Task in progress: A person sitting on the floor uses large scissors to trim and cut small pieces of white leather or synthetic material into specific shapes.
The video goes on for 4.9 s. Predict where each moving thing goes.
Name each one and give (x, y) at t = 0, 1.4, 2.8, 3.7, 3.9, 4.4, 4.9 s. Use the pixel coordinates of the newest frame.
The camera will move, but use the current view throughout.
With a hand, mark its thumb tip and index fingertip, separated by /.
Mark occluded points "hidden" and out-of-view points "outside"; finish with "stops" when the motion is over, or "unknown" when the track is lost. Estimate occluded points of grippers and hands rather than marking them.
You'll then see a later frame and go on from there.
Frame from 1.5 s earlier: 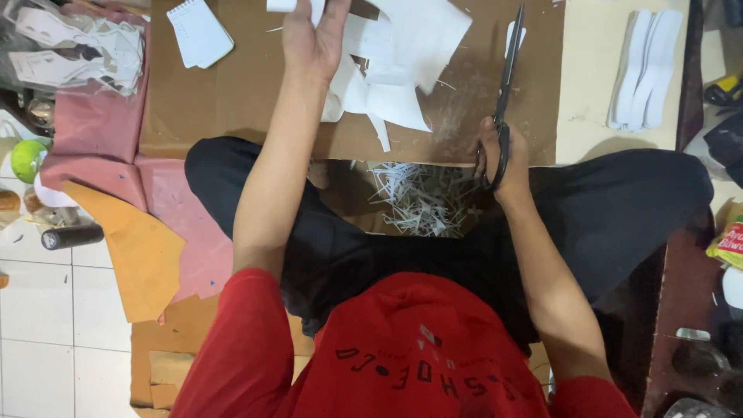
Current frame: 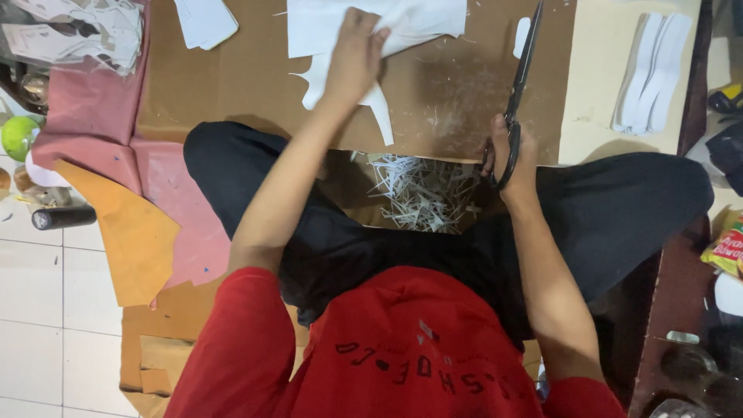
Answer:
large black scissors: (512, 113) (508, 112) (453, 135) (458, 126) (467, 120) (469, 122) (457, 131)
white leather strip: hidden (357, 48) (406, 91) (428, 40) (429, 59) (431, 59) (407, 43)
left hand: (383, 33)/(379, 23) outside (414, 82)/(417, 79) (388, 37)/(399, 38) (413, 55)/(408, 39) (412, 54)/(408, 43) (385, 41)/(387, 44)
right hand: (500, 117)/(488, 135) (494, 119)/(484, 134) (454, 163)/(452, 174) (473, 150)/(430, 149) (481, 145)/(436, 142) (481, 149)/(443, 156) (458, 148)/(446, 174)

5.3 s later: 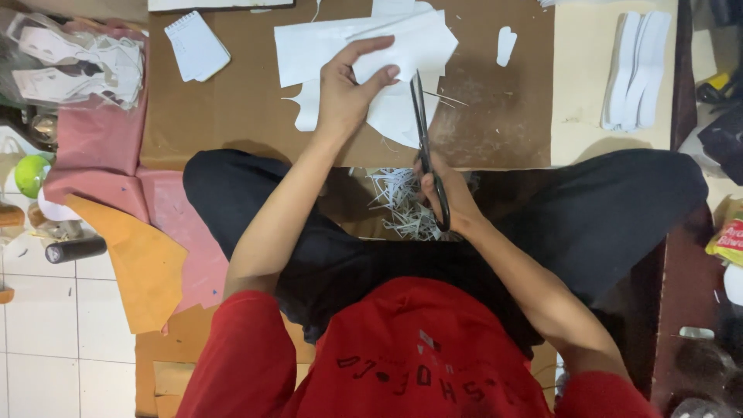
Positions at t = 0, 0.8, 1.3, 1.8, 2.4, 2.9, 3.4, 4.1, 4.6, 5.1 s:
large black scissors: (425, 147) (434, 141) (437, 141) (440, 145) (458, 138) (448, 141) (441, 158) (447, 156) stops
white leather strip: (401, 49) (411, 75) (413, 76) (418, 81) (419, 103) (417, 66) (421, 93) (427, 103) stops
left hand: (395, 74)/(390, 45) (419, 98)/(413, 65) (423, 100)/(417, 66) (426, 103)/(420, 69) (414, 98)/(414, 83) (412, 76)/(410, 48) (426, 108)/(424, 88) (433, 118)/(432, 100) stops
right hand: (429, 175)/(414, 172) (436, 172)/(422, 149) (440, 171)/(427, 176) (437, 165)/(432, 185) (455, 144)/(446, 181) (441, 168)/(440, 176) (433, 185)/(432, 173) (440, 186)/(432, 183) (442, 186)/(433, 183) (438, 185)/(438, 188)

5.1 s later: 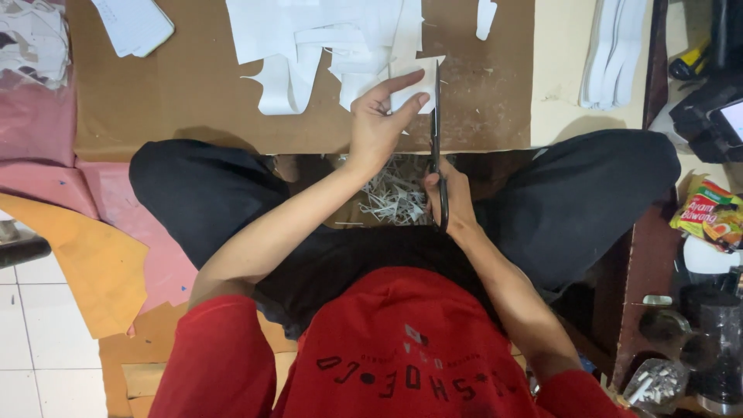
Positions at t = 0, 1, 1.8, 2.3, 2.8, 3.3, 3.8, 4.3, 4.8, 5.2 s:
large black scissors: (437, 144) (450, 137) (452, 134) (452, 136) (447, 140) (440, 143) stops
white leather strip: (414, 85) (429, 107) (430, 111) (424, 98) (419, 81) (412, 83) (412, 80) (414, 76) (423, 69) (429, 73)
left hand: (423, 101)/(420, 78) (438, 121)/(435, 98) (437, 122)/(440, 99) (428, 114)/(435, 89) (416, 104)/(420, 80) (424, 102)/(418, 80) (421, 101)/(417, 73) (418, 99)/(418, 63) (422, 98)/(408, 77) (424, 101)/(414, 74)
right hand: (429, 176)/(425, 174) (442, 171)/(430, 171) (453, 164)/(431, 167) (455, 166)/(434, 173) (450, 176)/(433, 177) (441, 180)/(427, 184) (445, 184)/(429, 189) (443, 181)/(430, 191) (432, 181)/(421, 189) (433, 175)/(418, 174)

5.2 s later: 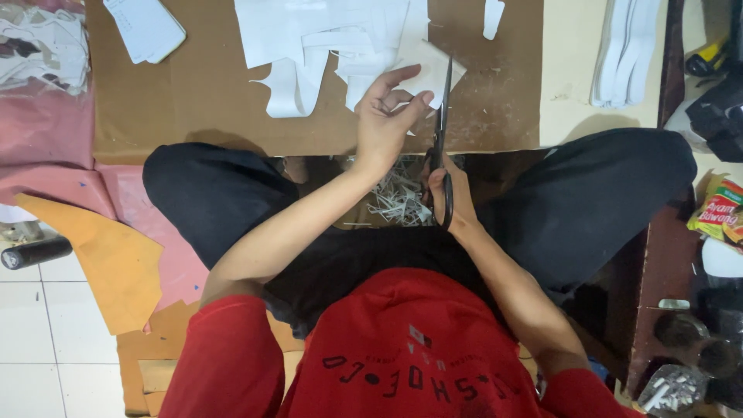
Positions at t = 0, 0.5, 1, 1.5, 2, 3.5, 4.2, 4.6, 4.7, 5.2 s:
white leather strip: (432, 72) (434, 72) (436, 73) (433, 73) (431, 76) (437, 99) (427, 110) (427, 111) (427, 111) (418, 108)
left hand: (427, 100)/(417, 73) (420, 95)/(413, 71) (424, 95)/(421, 61) (422, 94)/(420, 59) (420, 96)/(419, 63) (430, 113)/(424, 73) (431, 107)/(428, 112) (431, 109)/(428, 113) (432, 109)/(429, 113) (426, 102)/(426, 105)
right hand: (435, 174)/(422, 174) (435, 174)/(423, 180) (433, 177)/(424, 181) (430, 173)/(427, 188) (430, 177)/(426, 186) (441, 165)/(425, 170) (439, 175)/(417, 160) (445, 176)/(419, 167) (447, 177)/(420, 172) (442, 177)/(425, 180)

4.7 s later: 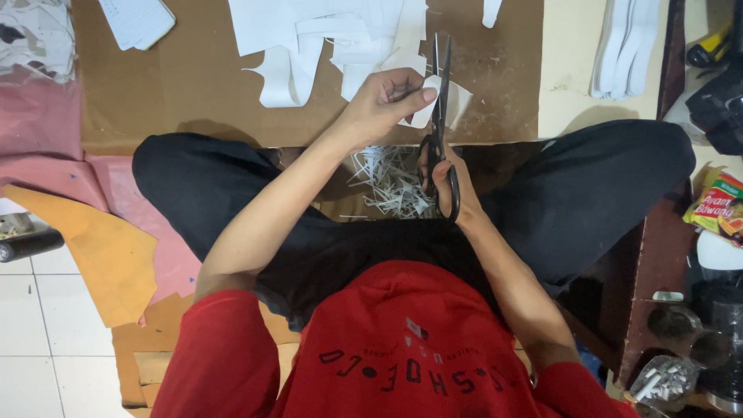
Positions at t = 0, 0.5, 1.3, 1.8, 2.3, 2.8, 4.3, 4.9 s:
large black scissors: (438, 128) (437, 128) (435, 129) (436, 127) (437, 130) (435, 131) (521, 105) (506, 112)
white leather strip: (426, 100) (417, 97) (409, 85) (412, 93) (409, 76) (408, 69) (485, 5) (501, 16)
left hand: (431, 98)/(428, 102) (426, 91)/(426, 94) (420, 82)/(422, 87) (426, 91)/(423, 97) (418, 85)/(415, 85) (412, 80)/(406, 89) outside (422, 102)/(418, 92)
right hand: (447, 167)/(419, 163) (442, 167)/(424, 172) (441, 167)/(428, 178) (441, 163)/(420, 165) (442, 167)/(427, 175) (442, 167)/(429, 179) (483, 115)/(489, 125) (471, 123)/(479, 120)

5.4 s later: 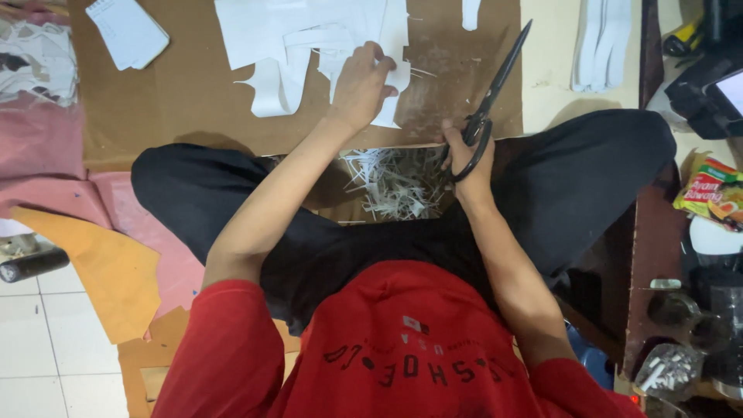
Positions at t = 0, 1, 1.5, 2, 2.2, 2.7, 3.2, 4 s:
large black scissors: (482, 111) (449, 120) (423, 127) stops
angular white leather offcut: (389, 75) (401, 67) (389, 50) (398, 53) stops
left hand: (392, 90)/(393, 63) (401, 81)/(389, 38) (404, 65)/(398, 38) (409, 70)/(401, 40) (409, 65)/(402, 39) (406, 67)/(401, 45) stops
right hand: (449, 125)/(453, 124) (435, 137)/(431, 142) (414, 154)/(412, 154) (419, 159)/(410, 140) (427, 156)/(412, 158) (419, 153)/(411, 159) (423, 151)/(409, 156) (419, 147)/(418, 165)

